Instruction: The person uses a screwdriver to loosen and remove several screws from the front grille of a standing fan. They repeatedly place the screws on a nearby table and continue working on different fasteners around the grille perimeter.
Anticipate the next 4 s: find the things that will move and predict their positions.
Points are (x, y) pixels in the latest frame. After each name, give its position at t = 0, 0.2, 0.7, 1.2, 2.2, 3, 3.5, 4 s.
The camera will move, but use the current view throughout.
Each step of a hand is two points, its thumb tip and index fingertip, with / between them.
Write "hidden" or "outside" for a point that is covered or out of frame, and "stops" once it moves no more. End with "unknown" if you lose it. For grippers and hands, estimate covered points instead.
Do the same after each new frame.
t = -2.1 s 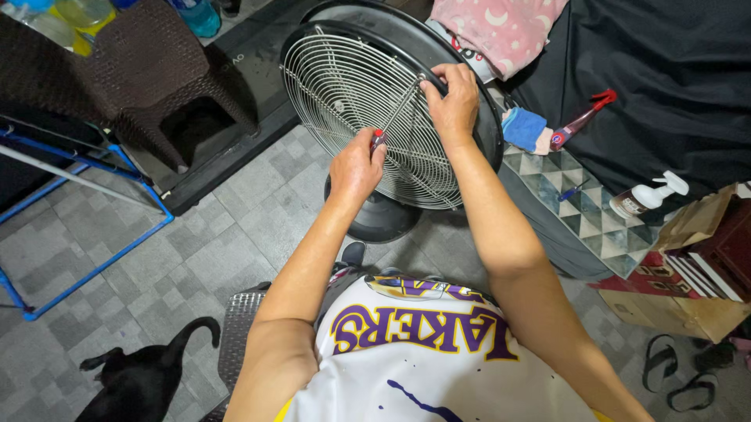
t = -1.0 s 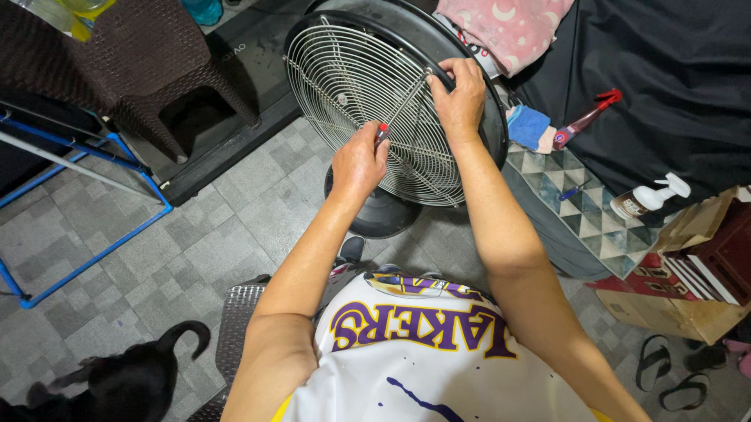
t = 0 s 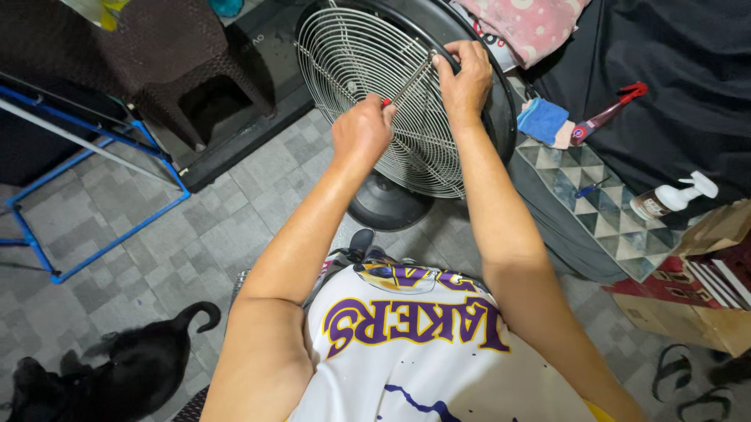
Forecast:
right hand: (437, 57)/(448, 53) (438, 57)/(449, 53) (418, 77)/(405, 78) (414, 72)/(404, 73) (421, 64)/(412, 64) (433, 51)/(424, 52) stops

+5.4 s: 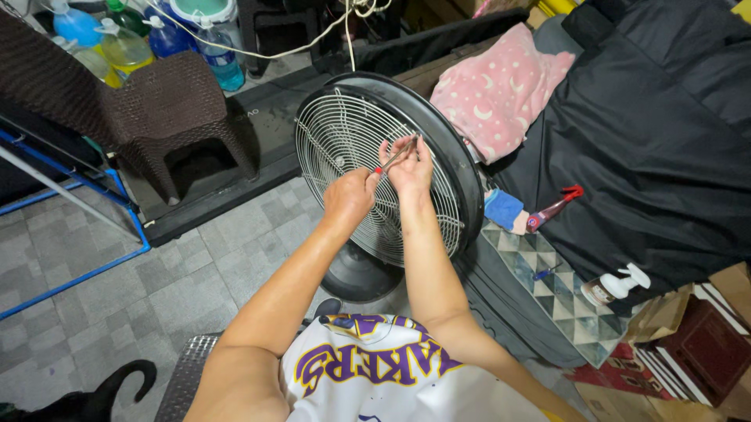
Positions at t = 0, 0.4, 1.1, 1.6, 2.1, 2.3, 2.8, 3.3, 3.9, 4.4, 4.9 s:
red-handled screwdriver: (384, 168) (382, 163) (380, 168) (385, 176) (470, 227) (513, 267) (586, 291) (560, 307) (528, 309) (536, 321) (539, 356)
small metal screw: (418, 137) (419, 138) (418, 142) (427, 144) (522, 205) (567, 254) (571, 321) (551, 323) (550, 344) (551, 342) hidden
left hand: (379, 175)/(368, 180) (378, 173)/(367, 174) (375, 181)/(368, 172) (377, 192)/(372, 180) (460, 241)/(458, 228) (500, 278)/(498, 268) (587, 310)/(581, 305) (554, 322)/(554, 319) (528, 324)/(525, 321) (535, 335)/(533, 331) (536, 372)/(535, 364)
right hand: (420, 137)/(416, 139) (421, 138)/(416, 141) (421, 143)/(417, 145) (430, 146)/(425, 147) (528, 209)/(523, 207) (574, 260)/(572, 258) (576, 324)/(576, 320) (552, 326)/(551, 324) (551, 343)/(554, 343) (551, 347)/(557, 343) (557, 347)/(567, 344)

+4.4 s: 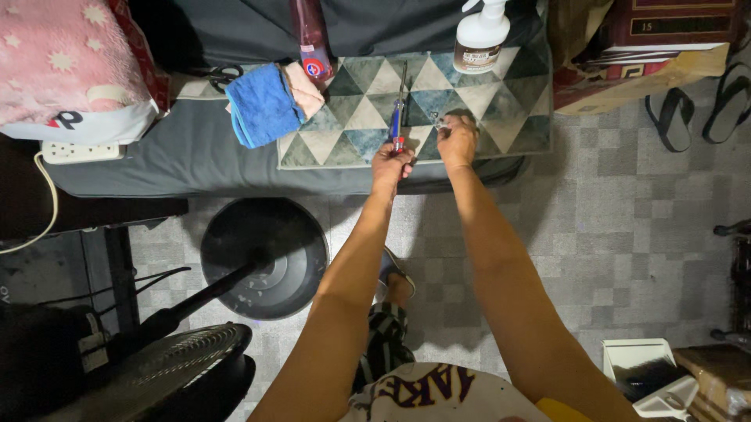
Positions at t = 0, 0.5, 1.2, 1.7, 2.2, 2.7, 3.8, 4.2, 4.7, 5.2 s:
red-handled screwdriver: (399, 135) (415, 203) (125, 411) (133, 397) (134, 397) (134, 397) (134, 401) outside (119, 401) (120, 393)
small metal screw: (440, 124) hidden hidden hidden (354, 175) stops
left hand: (410, 152)/(406, 149) (424, 224)/(418, 215) outside/(141, 419) (152, 418)/(143, 408) (156, 418)/(140, 412) (157, 414)/(140, 407) (158, 418)/(138, 409) outside (132, 410)/(128, 411) (135, 402)/(133, 397)
right hand: (443, 131)/(446, 120) (437, 146)/(444, 132) (127, 308)/(102, 306) (132, 292)/(106, 285) (152, 278)/(129, 269) (140, 278)/(121, 266) (144, 277)/(121, 263) (149, 269)/(123, 258) (151, 247)/(127, 235) (145, 257)/(123, 242)

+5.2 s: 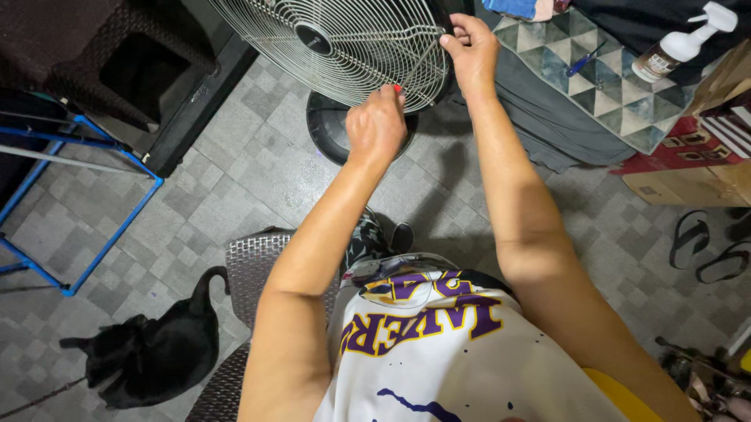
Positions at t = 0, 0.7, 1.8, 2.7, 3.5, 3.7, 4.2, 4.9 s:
red-handled screwdriver: (401, 86) (416, 93) (431, 77) (430, 74) (426, 61) (427, 57) (430, 56) (425, 60)
small metal screw: (442, 30) (442, 30) (442, 30) (442, 30) (442, 30) (442, 30) (442, 30) outside
left hand: (404, 98)/(393, 99) (416, 100)/(413, 108) (434, 110)/(418, 101) (439, 103)/(424, 94) (433, 90)/(419, 84) (419, 72)/(418, 79) (433, 77)/(415, 75) (424, 69)/(425, 82)
right hand: (443, 40)/(451, 19) (434, 57)/(423, 59) (452, 38)/(442, 41) (441, 34)/(432, 35) (438, 20)/(430, 22) (440, 16)/(432, 17) (441, 12)/(434, 15) (445, 5)/(435, 12)

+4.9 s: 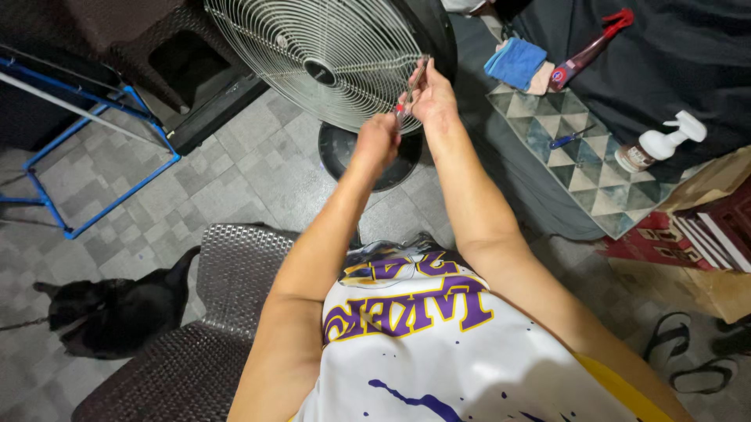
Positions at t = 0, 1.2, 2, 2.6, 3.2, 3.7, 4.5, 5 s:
left hand: (394, 113)/(394, 124) (396, 122)/(378, 120) (388, 111)/(398, 126) (400, 120)/(384, 120) (398, 120)/(383, 123) (400, 119)/(388, 119) (411, 125)/(395, 122) (403, 115)/(400, 126)

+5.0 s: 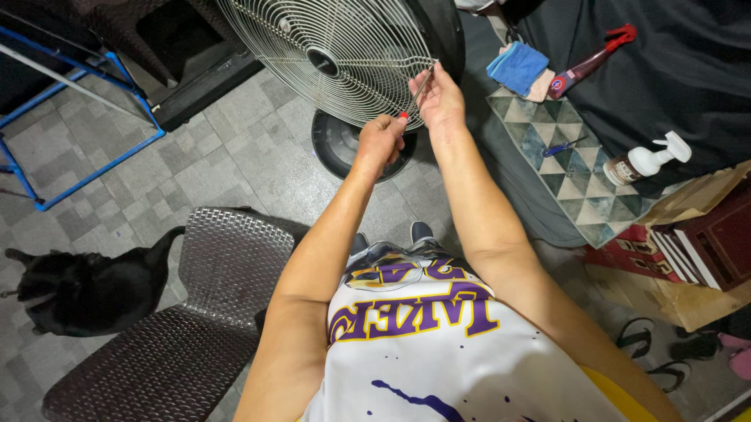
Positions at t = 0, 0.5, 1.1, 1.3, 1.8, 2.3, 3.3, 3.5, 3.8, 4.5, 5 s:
red-handled screwdriver: (406, 111) (405, 110) (402, 108) (402, 110) (396, 109) (398, 112) (400, 121) stops
left hand: (404, 118)/(399, 129) (407, 126)/(392, 119) (395, 113)/(400, 128) (400, 128)/(386, 119) (400, 121)/(385, 121) (392, 115)/(397, 128) (404, 124)/(401, 128) (410, 128)/(397, 131) (395, 131)/(384, 130) (391, 119)/(394, 133) (405, 133)/(386, 129)

